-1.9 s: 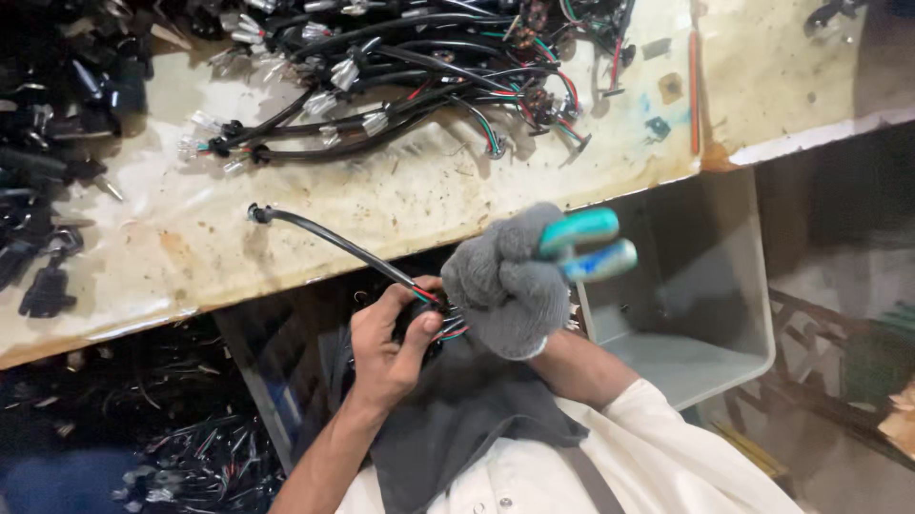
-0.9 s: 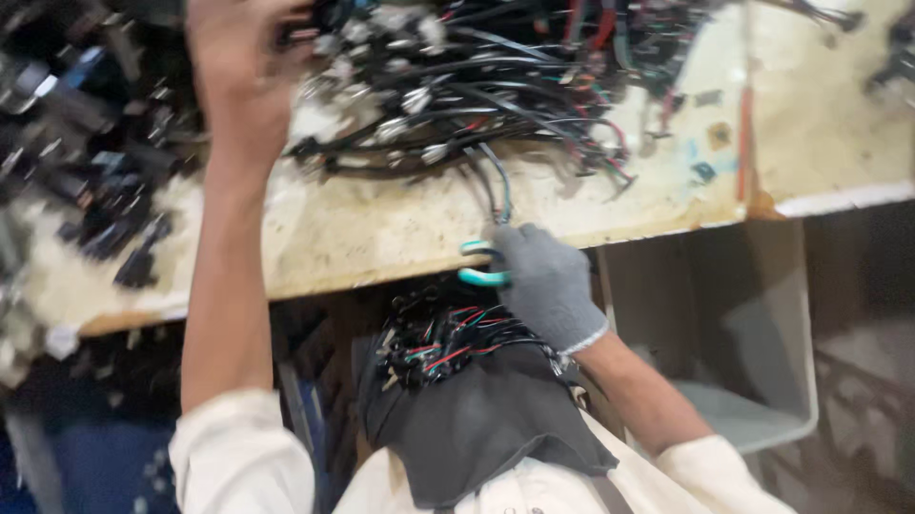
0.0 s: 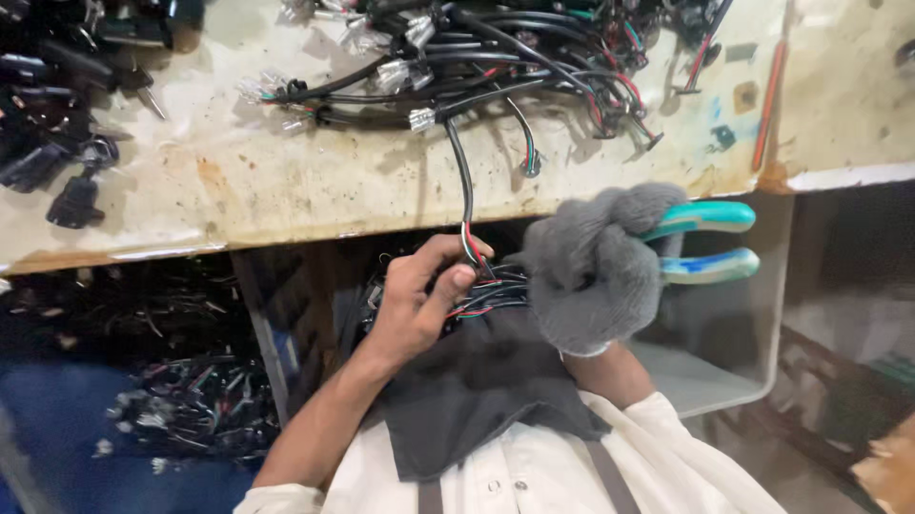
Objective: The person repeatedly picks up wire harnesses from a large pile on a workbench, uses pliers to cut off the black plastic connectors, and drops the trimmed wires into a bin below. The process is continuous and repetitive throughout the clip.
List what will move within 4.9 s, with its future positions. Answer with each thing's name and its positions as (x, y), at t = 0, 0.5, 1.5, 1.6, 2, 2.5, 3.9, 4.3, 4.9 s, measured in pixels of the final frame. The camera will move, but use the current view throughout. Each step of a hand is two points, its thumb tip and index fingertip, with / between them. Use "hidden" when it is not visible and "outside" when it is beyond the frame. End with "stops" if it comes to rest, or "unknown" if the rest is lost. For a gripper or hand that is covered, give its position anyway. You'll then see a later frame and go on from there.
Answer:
teal-handled pliers: (669, 246) (522, 14) (519, 151) (535, 154) (561, 154) (550, 227) (545, 188) (577, 194) (564, 280)
black wire harness: (465, 178) (536, 252) hidden hidden hidden hidden hidden hidden hidden
black wire harness: hidden hidden (499, 94) (494, 87) (505, 96) (480, 151) hidden hidden hidden
black wire harness: hidden hidden hidden hidden hidden hidden (495, 65) (525, 86) (485, 129)
black cylindrical switch: (449, 274) (565, 406) hidden hidden hidden hidden hidden hidden hidden
black cylindrical switch: hidden hidden (211, 207) (370, 242) (431, 250) (453, 249) hidden hidden hidden
left hand: (466, 269)/(476, 255) (537, 371)/(588, 301) (168, 212)/(187, 215) (370, 263)/(379, 217) (452, 263)/(444, 219) (461, 247)/(477, 230) (405, 164)/(409, 140) outside (472, 280)/(486, 260)
right hand: (585, 245)/(583, 234) (474, 18)/(486, 6) (532, 157)/(536, 143) (547, 153)/(549, 140) (560, 159)/(584, 139) (510, 229)/(509, 213) (541, 174)/(561, 162) (560, 181)/(579, 166) (523, 266)/(525, 243)

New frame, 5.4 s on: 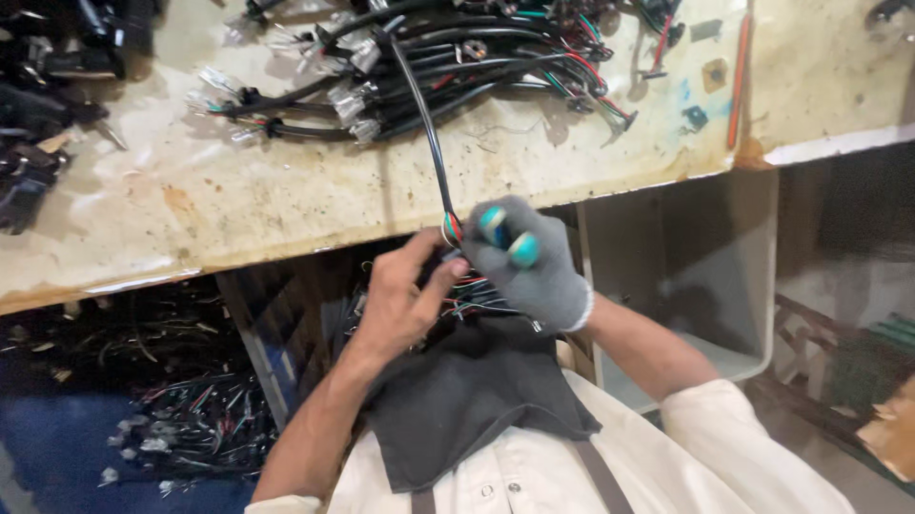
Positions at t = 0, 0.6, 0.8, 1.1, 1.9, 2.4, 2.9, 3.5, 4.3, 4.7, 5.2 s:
teal-handled pliers: (505, 237) (571, 153) (492, 37) (577, 58) (581, 142) (523, 290) (591, 180) (504, 183) (477, 311) (604, 235) (452, 65)
black wire harness: (426, 126) (422, 138) (450, 366) hidden hidden hidden hidden hidden hidden hidden hidden
black wire harness: hidden hidden hidden hidden (452, 148) (367, 256) (435, 274) hidden hidden hidden hidden
black wire harness: hidden hidden hidden hidden hidden hidden hidden (402, 136) (356, 184) (363, 197) hidden
black cylindrical switch: (437, 266) (415, 297) hidden hidden hidden hidden hidden hidden hidden hidden hidden
black cylindrical switch: hidden hidden hidden hidden (439, 254) (445, 276) hidden hidden hidden hidden hidden
black cylindrical switch: hidden hidden hidden hidden hidden hidden hidden hidden (414, 281) (430, 294) hidden
left hand: (461, 266)/(460, 240) (473, 313)/(468, 247) (464, 326)/(496, 263) (431, 308)/(427, 287) (450, 271)/(453, 236) (455, 265)/(469, 255) (455, 305)/(472, 254) (128, 38)/outside (446, 282)/(437, 240) (455, 303)/(447, 262) (406, 322)/(426, 277)
right hand: (474, 254)/(477, 238) (485, 140)/(497, 130) (444, 41)/outside (571, 62)/(595, 52) (539, 167)/(543, 129) (508, 256)/(508, 242) (554, 177)/(558, 151) (507, 187)/(514, 169) (465, 290)/(458, 273) (553, 239)/(563, 232) (478, 71)/(468, 36)

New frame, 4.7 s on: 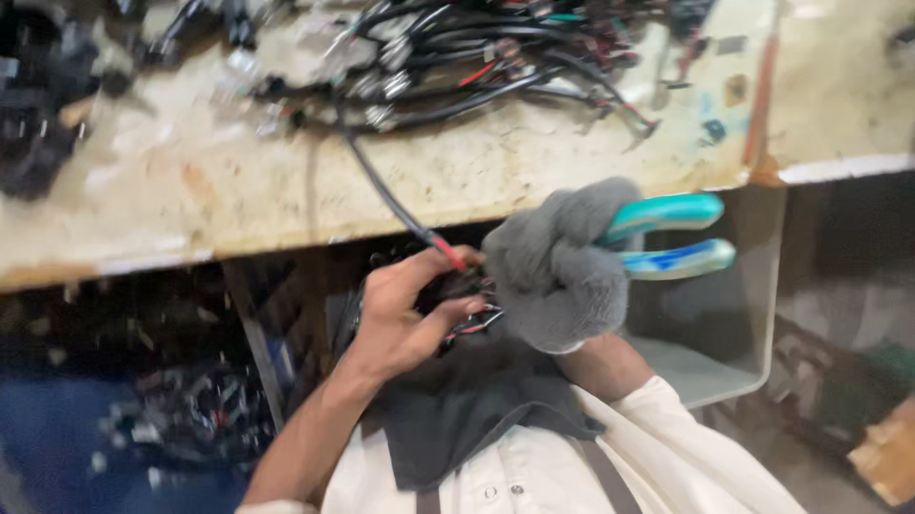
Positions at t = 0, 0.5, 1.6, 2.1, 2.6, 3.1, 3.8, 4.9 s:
teal-handled pliers: (632, 240) (483, 62) (506, 213) (586, 207) (646, 233) (407, 18) (552, 181) (483, 333)
black wire harness: hidden hidden (407, 133) (432, 150) (410, 191) (487, 309) hidden hidden
black wire harness: hidden hidden hidden hidden hidden hidden (441, 133) (394, 214)
black cylindrical switch: hidden hidden (422, 253) (446, 260) (449, 286) (553, 379) hidden hidden
left hand: (468, 300)/(463, 259) (413, 317)/(437, 273) (432, 276)/(429, 233) (462, 269)/(471, 239) (468, 287)/(466, 252) (508, 354)/(543, 289) (218, 16)/outside (469, 269)/(481, 250)
right hand: (581, 240)/(589, 234) (507, 70)/(502, 34) (508, 190)/(512, 171) (525, 205)/(526, 194) (581, 230)/(583, 234) (404, 62)/(412, 28) (553, 176)/(553, 151) (488, 299)/(477, 280)

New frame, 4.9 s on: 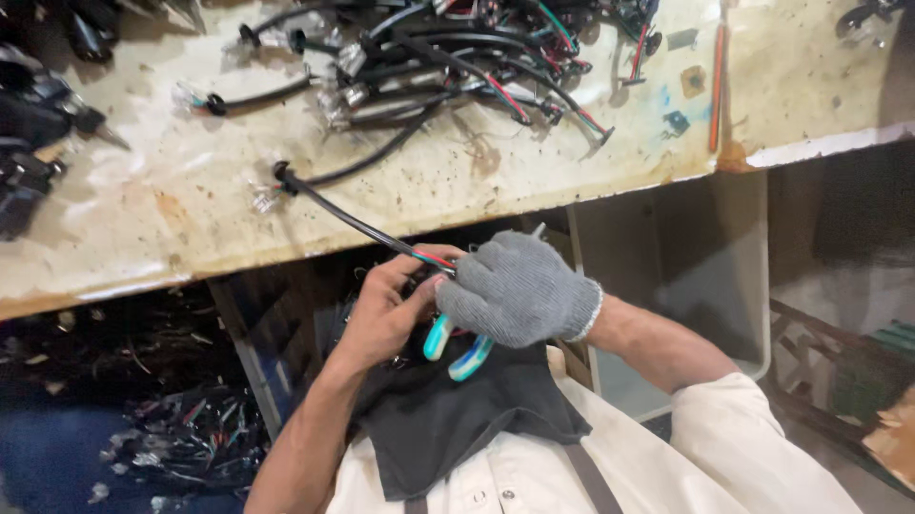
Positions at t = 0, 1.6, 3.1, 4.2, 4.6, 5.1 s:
teal-handled pliers: (460, 340) (493, 169) (566, 220) (580, 141) (562, 184) (531, 203)
black wire harness: hidden (439, 85) (396, 167) hidden hidden hidden
left hand: (444, 277)/(456, 258) outside (435, 300)/(425, 263) (165, 40)/(147, 4) (413, 283)/(398, 231) (409, 291)/(416, 266)
right hand: (464, 306)/(451, 287) (497, 172)/(509, 150) (517, 225)/(523, 225) (578, 143)/(590, 128) (536, 190)/(548, 169) (543, 193)/(548, 172)

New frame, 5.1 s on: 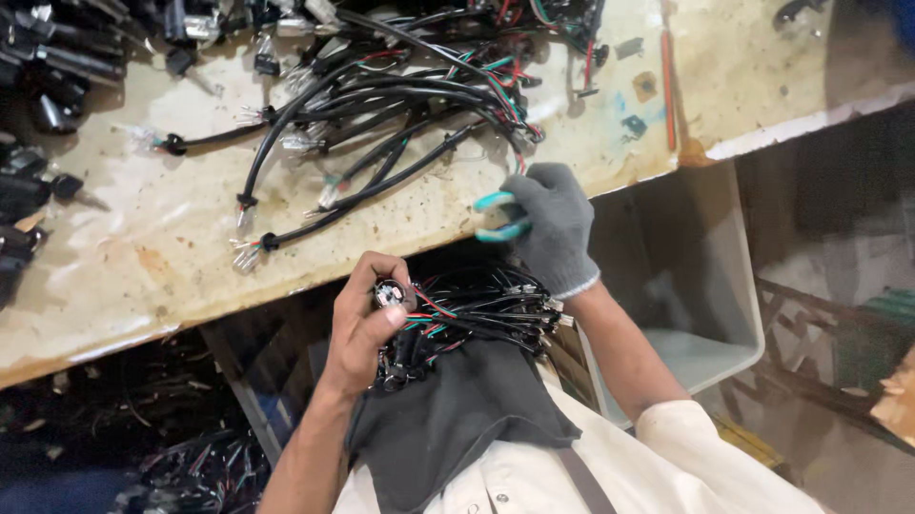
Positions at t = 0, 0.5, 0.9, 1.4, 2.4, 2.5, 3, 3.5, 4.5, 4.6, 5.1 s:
teal-handled pliers: (505, 217) (624, 206) (518, 204) (475, 314) (627, 252) (561, 229) (563, 217) (473, 152) (466, 197) (470, 204) (510, 213)
black wire harness: (479, 114) (479, 114) (483, 126) (434, 177) (422, 202) (427, 199) (432, 201) (431, 244) hidden hidden hidden
black wire harness: hidden hidden hidden hidden hidden hidden hidden hidden (411, 85) (409, 92) (427, 125)
black cylindrical switch: (390, 296) (402, 291) (391, 281) (423, 289) (426, 312) (416, 312) (418, 314) (445, 326) hidden hidden hidden
black cylindrical switch: hidden hidden hidden hidden hidden hidden hidden hidden hidden (167, 62) (384, 296)
left hand: (393, 317)/(399, 291) (408, 308)/(423, 274) (397, 295)/(413, 262) (423, 283)/(440, 263) (436, 312)/(437, 285) (431, 321)/(428, 293) (433, 320)/(426, 296) (460, 360)/(471, 289) (149, 52)/(134, 6) (141, 74)/(131, 51) (414, 302)/(392, 265)
right hand: (516, 206)/(518, 185) (576, 192)/(590, 184) (508, 209)/(529, 191) (461, 287)/(456, 266) (553, 252)/(550, 262) (526, 237)/(528, 242) (513, 247)/(520, 243) (437, 160)/(448, 167) (469, 195)/(481, 186) (478, 200)/(487, 185) (507, 210)/(520, 192)

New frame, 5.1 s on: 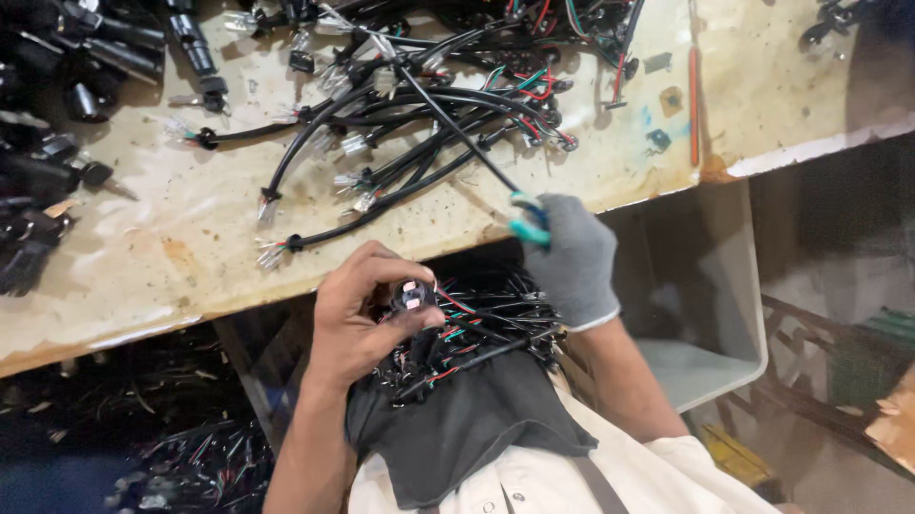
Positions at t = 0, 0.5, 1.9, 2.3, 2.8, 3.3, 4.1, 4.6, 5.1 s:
teal-handled pliers: (532, 220) (481, 339) (481, 215) (497, 162) (511, 297) (530, 299) (502, 168) (517, 192) (464, 334)
black wire harness: (455, 128) (448, 230) hidden hidden hidden hidden hidden hidden hidden
black wire harness: hidden hidden (380, 197) (394, 155) (424, 201) (380, 213) hidden hidden hidden
black wire harness: hidden hidden hidden hidden hidden hidden hidden (428, 143) (363, 212)
black cylindrical switch: hidden hidden hidden (410, 281) (434, 285) (438, 315) hidden hidden hidden
black cylindrical switch: hidden hidden hidden hidden hidden hidden hidden outside (419, 290)
left hand: (440, 305)/(420, 267) (440, 297)/(448, 275) (205, 34)/(187, 22) (412, 288)/(418, 255) (432, 287)/(447, 270) (429, 307)/(455, 297) (438, 331)/(444, 290) outside (434, 294)/(450, 273)
right hand: (529, 217)/(543, 199) (469, 320)/(450, 290) (476, 205)/(487, 190) (478, 171)/(479, 140) (486, 273)/(489, 263) (481, 301)/(492, 279) (504, 172)/(518, 152) (513, 195)/(517, 181) (466, 321)/(444, 290)

